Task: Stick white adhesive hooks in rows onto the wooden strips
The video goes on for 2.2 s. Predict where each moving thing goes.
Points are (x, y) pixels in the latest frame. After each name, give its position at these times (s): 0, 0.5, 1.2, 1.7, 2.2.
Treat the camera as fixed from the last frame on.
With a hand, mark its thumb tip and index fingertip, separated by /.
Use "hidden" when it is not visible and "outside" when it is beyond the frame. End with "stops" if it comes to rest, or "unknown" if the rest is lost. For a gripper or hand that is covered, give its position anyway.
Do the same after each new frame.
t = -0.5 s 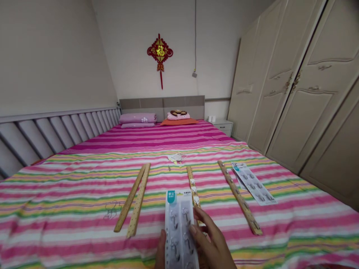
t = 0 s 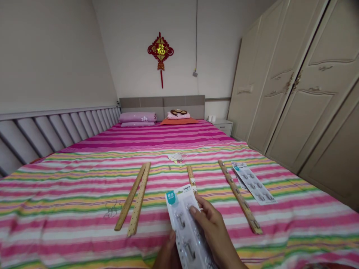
blister pack of adhesive hooks: (191, 233) (195, 241) (203, 235) (200, 208) (195, 200)
left hand: (178, 229)/(191, 225) (181, 203)/(178, 214) (188, 191)/(183, 205) (184, 188)/(189, 198) (183, 183)/(188, 192)
right hand: (194, 206)/(191, 194) (186, 223)/(180, 207) (186, 210)/(196, 218) (191, 197)/(200, 207) (191, 199)/(193, 206)

